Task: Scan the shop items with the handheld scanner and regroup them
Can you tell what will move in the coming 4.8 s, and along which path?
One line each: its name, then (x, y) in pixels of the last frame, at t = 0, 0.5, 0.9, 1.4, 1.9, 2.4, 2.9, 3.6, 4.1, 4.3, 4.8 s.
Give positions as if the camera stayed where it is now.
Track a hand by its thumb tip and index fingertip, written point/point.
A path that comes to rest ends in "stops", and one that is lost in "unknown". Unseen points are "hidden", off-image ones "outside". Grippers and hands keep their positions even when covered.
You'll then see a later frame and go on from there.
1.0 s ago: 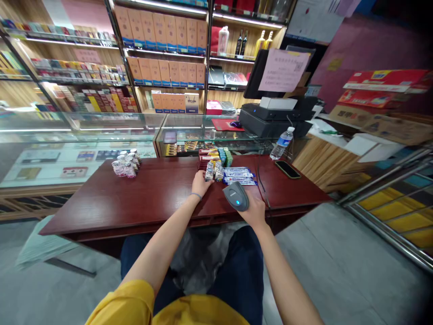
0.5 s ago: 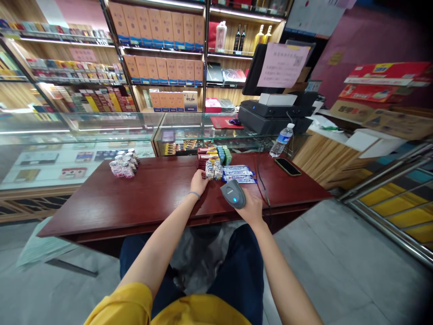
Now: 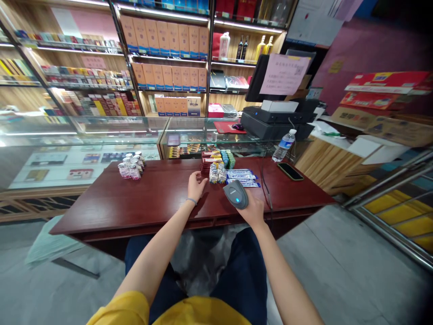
gray handheld barcode scanner: (236, 194) (214, 192) (196, 195) (196, 195) (196, 194) (201, 200) (204, 203) (227, 199) (237, 199) stops
small white and pink candy pack: hidden (125, 174) (125, 174) (119, 171) (143, 176) (173, 177) (172, 178) (195, 175) (203, 172) stops
left hand: (206, 179)/(201, 173) (150, 181)/(145, 177) (137, 180)/(126, 174) (140, 176)/(130, 173) (151, 178)/(153, 174) (176, 179)/(178, 175) (176, 180)/(177, 174) (200, 181)/(196, 173) (206, 180)/(204, 171) stops
right hand: (238, 200)/(240, 191) (214, 197)/(218, 189) (199, 199)/(200, 190) (201, 199)/(200, 190) (200, 199)/(201, 189) (206, 206)/(205, 193) (208, 208)/(208, 198) (231, 205)/(231, 196) (240, 203)/(242, 195) (239, 204)/(239, 195) (239, 202)/(238, 194)

